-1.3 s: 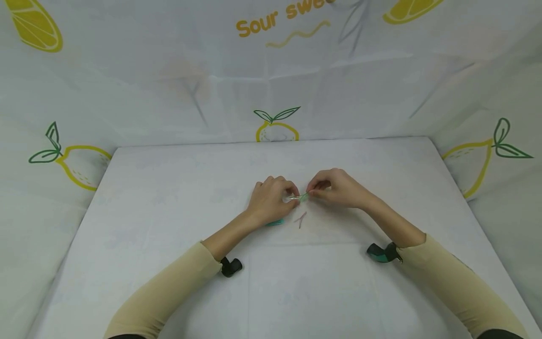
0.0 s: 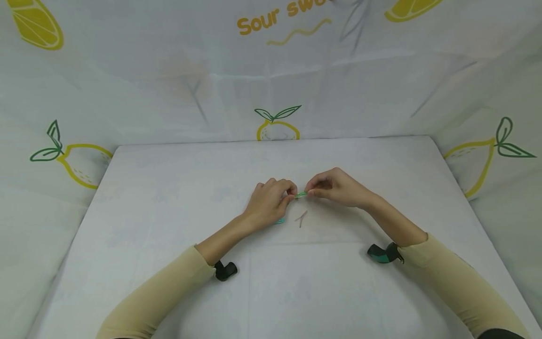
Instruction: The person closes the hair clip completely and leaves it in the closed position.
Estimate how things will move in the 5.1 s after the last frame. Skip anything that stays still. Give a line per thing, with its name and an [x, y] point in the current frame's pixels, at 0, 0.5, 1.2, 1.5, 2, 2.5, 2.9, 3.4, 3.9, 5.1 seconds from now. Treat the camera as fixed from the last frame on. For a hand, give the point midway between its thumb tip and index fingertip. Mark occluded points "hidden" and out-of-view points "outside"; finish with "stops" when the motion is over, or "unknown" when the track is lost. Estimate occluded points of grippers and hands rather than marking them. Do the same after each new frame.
left hand: [301, 198] [300, 197] [299, 195] [300, 195] [300, 196] [299, 195] [297, 196] [296, 196] [295, 199] [293, 206]

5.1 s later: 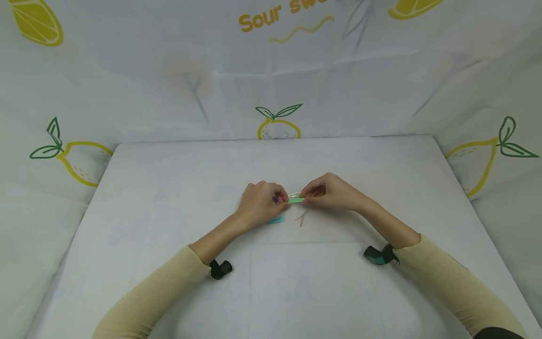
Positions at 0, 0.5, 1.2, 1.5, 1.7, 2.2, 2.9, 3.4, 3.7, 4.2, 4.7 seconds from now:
left hand: [294, 205] [294, 206] [293, 208] [293, 208] [293, 208] [293, 208] [294, 208] [294, 209] [294, 209] [295, 208] [301, 215]

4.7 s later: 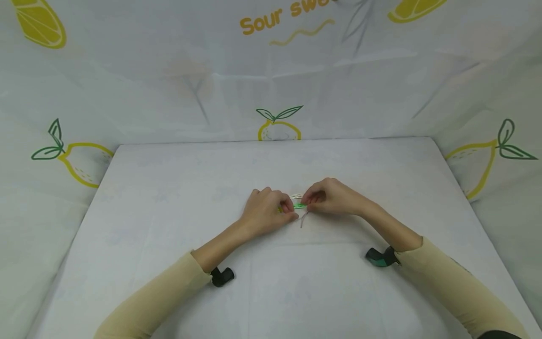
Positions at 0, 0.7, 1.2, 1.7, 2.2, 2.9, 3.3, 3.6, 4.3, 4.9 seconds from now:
pink hair clip: [303, 218] [301, 217] [303, 217] [303, 218] [302, 218] [301, 216] [300, 212] [296, 211] stops
left hand: [301, 217] [305, 225] [306, 227] [307, 228] [307, 228] [305, 224] [301, 219] [296, 214] stops

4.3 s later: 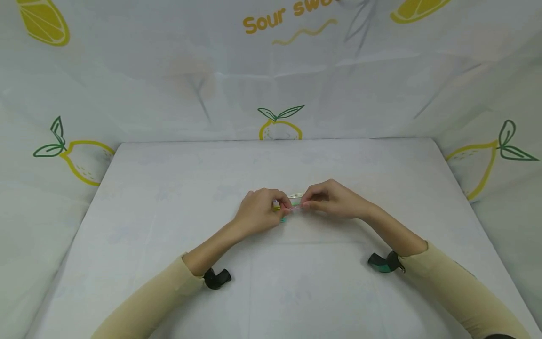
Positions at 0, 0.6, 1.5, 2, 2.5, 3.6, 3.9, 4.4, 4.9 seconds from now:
right hand: [310, 209] [311, 211] [310, 209] [310, 208] [310, 207] [314, 218] stops

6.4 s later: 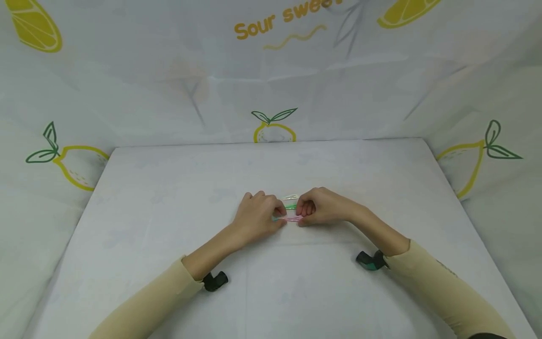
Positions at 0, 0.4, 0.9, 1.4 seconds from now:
left hand: [291, 221] [274, 216] [261, 219] [255, 221]

